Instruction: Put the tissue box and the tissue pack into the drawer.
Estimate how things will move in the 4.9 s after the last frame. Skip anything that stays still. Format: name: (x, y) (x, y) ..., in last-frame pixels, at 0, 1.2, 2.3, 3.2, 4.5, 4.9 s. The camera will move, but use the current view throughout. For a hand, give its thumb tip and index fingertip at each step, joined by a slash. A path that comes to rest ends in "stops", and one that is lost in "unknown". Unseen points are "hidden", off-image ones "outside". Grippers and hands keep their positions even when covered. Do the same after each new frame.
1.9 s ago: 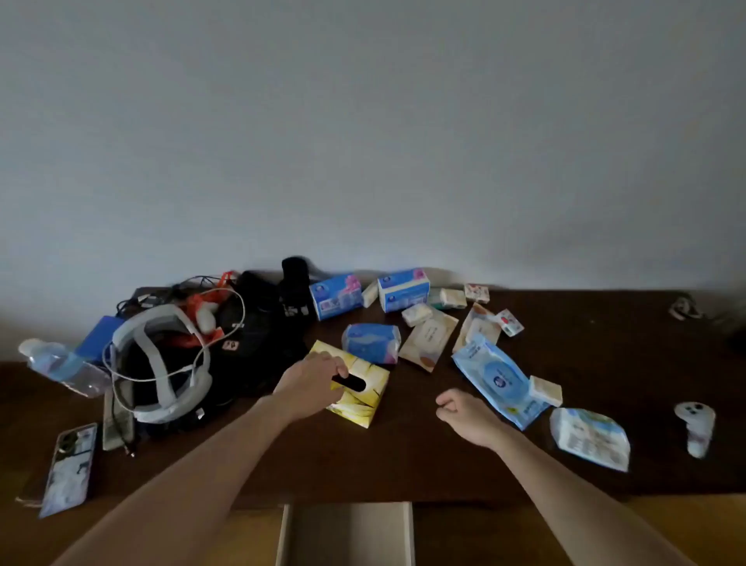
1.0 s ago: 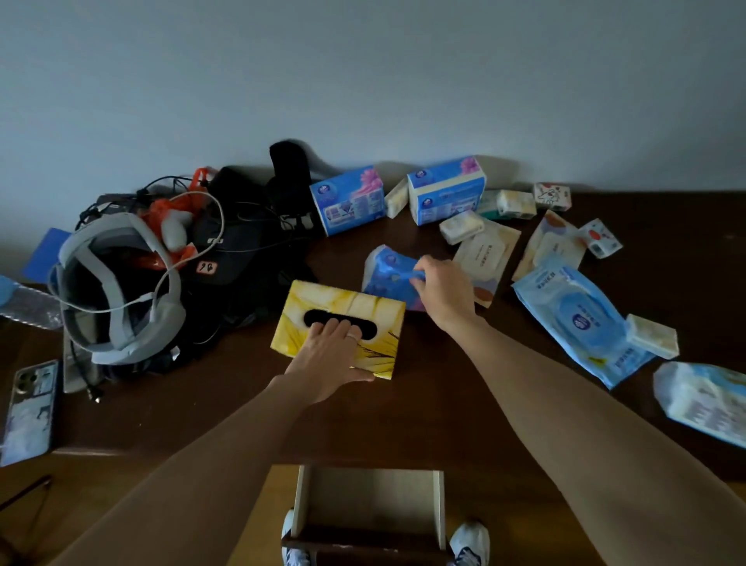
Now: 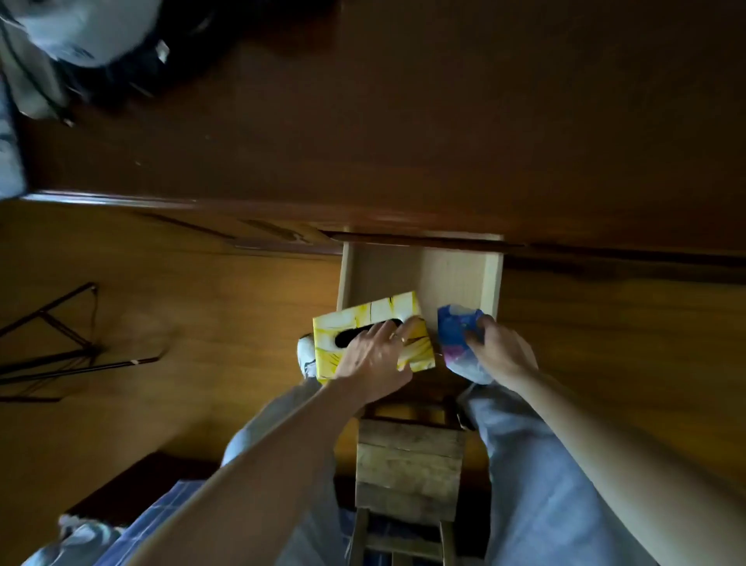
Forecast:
yellow tissue box: (371, 335) (368, 315) stops
crumpled blue tissue pack: (462, 341) (450, 323) (458, 300) stops
blue floral tissue pack: outside outside outside outside (421, 274) (381, 289)
blue floral tissue pack: outside outside outside outside (500, 338) (430, 331)
left hand: (406, 361)/(412, 312) (390, 292)/(365, 263) (443, 282)/(447, 260) outside (434, 352)/(368, 340) (393, 326)/(359, 304)
right hand: (468, 330)/(478, 337) (450, 310)/(460, 315) (464, 292)/(461, 284) outside (476, 323)/(540, 337) (444, 328)/(449, 306)

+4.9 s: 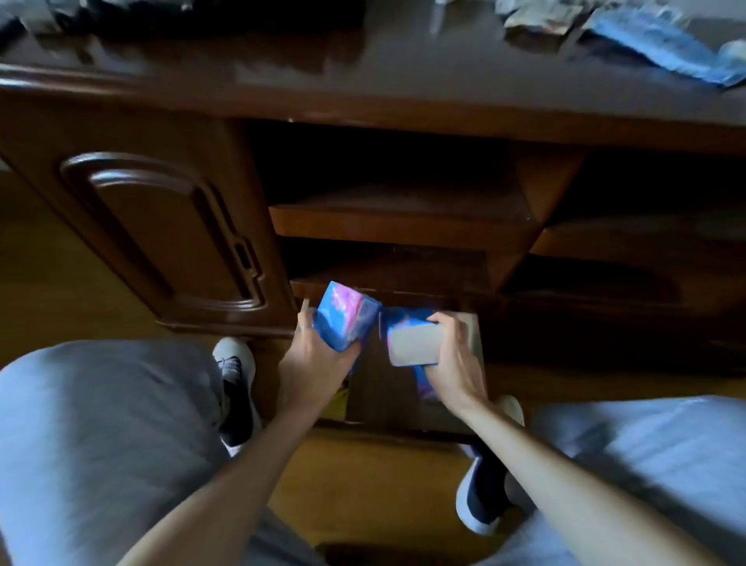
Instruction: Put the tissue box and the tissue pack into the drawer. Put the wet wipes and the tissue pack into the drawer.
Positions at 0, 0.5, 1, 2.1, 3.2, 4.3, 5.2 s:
blue floral tissue pack: (346, 315) (313, 358) (330, 356) (381, 370) (422, 390) (422, 406) (422, 406)
blue floral tissue pack: (411, 335) (375, 395) (369, 401) (376, 397) stops
left hand: (361, 339)/(319, 312) (327, 372)/(289, 361) (343, 371)/(305, 359) (381, 357)/(357, 352) (371, 386)/(369, 363) (370, 335)/(377, 316) (515, 27)/(519, 36)
right hand: (426, 366)/(431, 319) (380, 390)/(394, 377) (372, 391)/(384, 360) (397, 360)/(391, 362) (426, 380)/(439, 369) (422, 338)/(437, 313) (585, 46)/(570, 60)

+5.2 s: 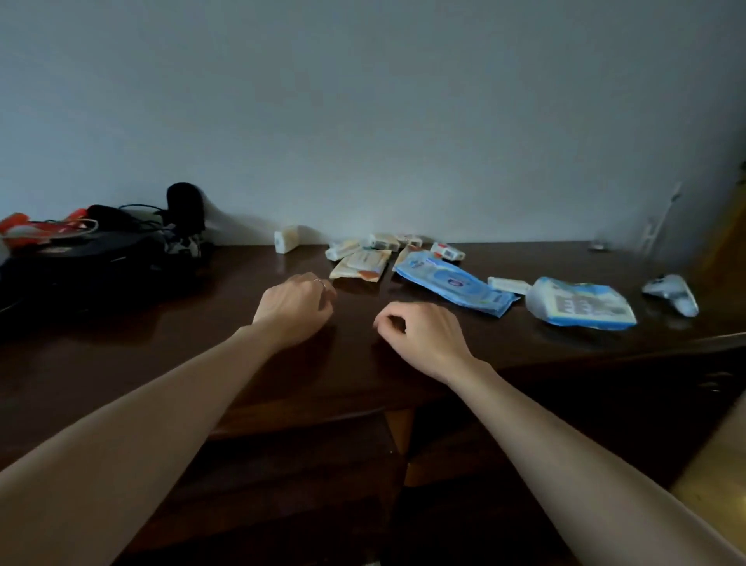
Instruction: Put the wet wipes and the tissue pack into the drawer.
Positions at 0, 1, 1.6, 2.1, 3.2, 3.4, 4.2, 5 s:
large blue wet wipes pack: (455, 282) (351, 279) (327, 549) outside outside outside outside outside
beige wet wipes pack: (361, 265) (316, 318) outside outside outside outside outside outside
left hand: (326, 298)/(334, 300) (293, 333)/(282, 303) outside outside outside outside outside outside
right hand: (381, 318)/(376, 323) (374, 305)/(349, 280) (355, 505)/(323, 477) outside outside outside outside outside

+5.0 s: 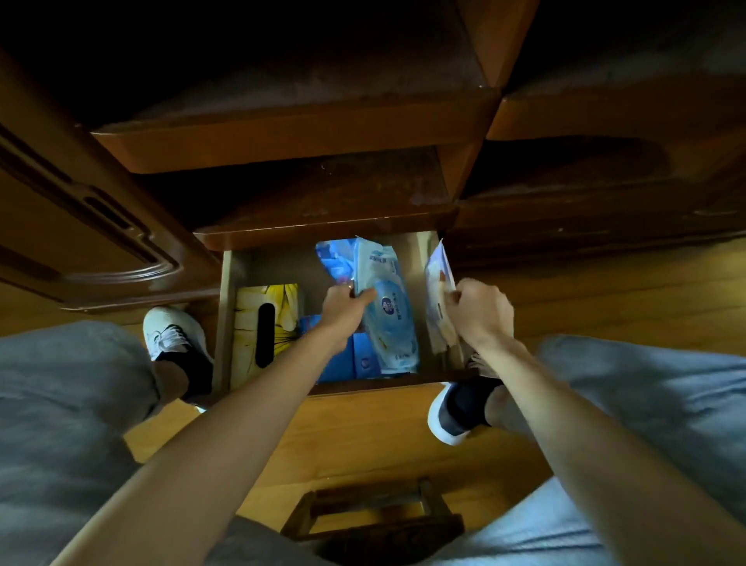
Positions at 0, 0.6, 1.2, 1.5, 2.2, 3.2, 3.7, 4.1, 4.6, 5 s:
crumpled blue tissue pack: (336, 258) (336, 258) (336, 258) (336, 258) (336, 258) (345, 249) (329, 235) stops
large blue wet wipes pack: (387, 306) (417, 299) (398, 300) (394, 303) (377, 298) (227, 292) (284, 265) (337, 292) (331, 261) (332, 253)
beige wet wipes pack: (441, 299) (423, 303) (415, 310) (412, 307) (411, 305) (303, 313) (351, 271) (361, 278) (335, 286) (342, 287)
left hand: (372, 288)/(370, 287) (401, 319)/(404, 324) (417, 325)/(406, 340) (416, 319)/(404, 335) (387, 309)/(390, 318) (283, 321)/(281, 319) (344, 287)/(351, 290) (308, 301)/(312, 297) (320, 297)/(323, 286) (331, 300)/(332, 296)
right hand: (451, 286)/(457, 304) (416, 336)/(428, 327) (424, 331)/(425, 337) (419, 334)/(424, 348) (420, 324)/(427, 326) (357, 280)/(363, 256) (369, 284)/(368, 271) (375, 286)/(390, 268) (355, 281)/(368, 265) (362, 290)/(381, 267)

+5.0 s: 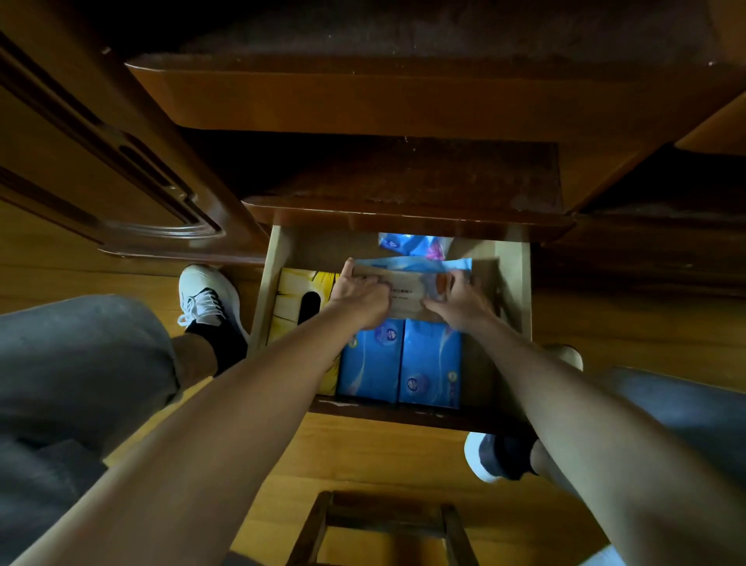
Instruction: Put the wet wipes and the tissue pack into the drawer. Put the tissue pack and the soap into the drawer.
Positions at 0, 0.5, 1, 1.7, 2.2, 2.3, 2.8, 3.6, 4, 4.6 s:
crumpled blue tissue pack: (414, 246) (414, 246) (395, 255) (500, 370) (481, 356) (482, 355) (478, 370) stops
large blue wet wipes pack: (414, 273) (396, 268) (409, 318) (463, 520) stops
left hand: (384, 302)/(384, 294) (378, 297)/(374, 277) (357, 286)/(356, 261) (416, 291)/(422, 308) (405, 326)/(407, 321) (405, 328)/(407, 323) (425, 325)/(431, 289) unknown
right hand: (421, 295)/(446, 269) (411, 267)/(417, 250) (426, 296)/(416, 253) (504, 355)/(523, 349) (452, 375)/(470, 371) (456, 378)/(472, 379) (481, 328)/(492, 317) unknown

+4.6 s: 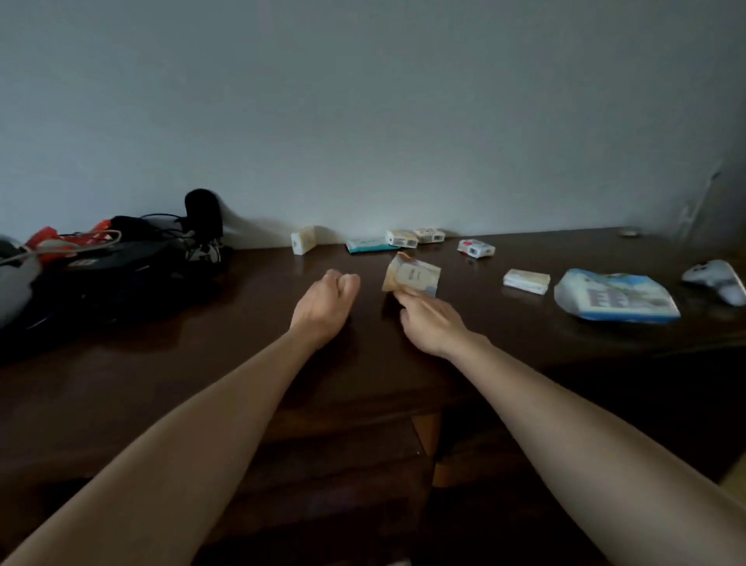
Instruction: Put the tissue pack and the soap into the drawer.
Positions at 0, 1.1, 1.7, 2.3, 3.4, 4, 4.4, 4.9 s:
beige wet wipes pack: (411, 277) outside outside outside stops
small white pocket tissue pack: (349, 281) outside outside outside outside hidden hidden hidden
left hand: (353, 274)/(348, 290) outside outside outside outside outside outside outside
right hand: (405, 309)/(395, 292) outside outside outside outside outside outside outside

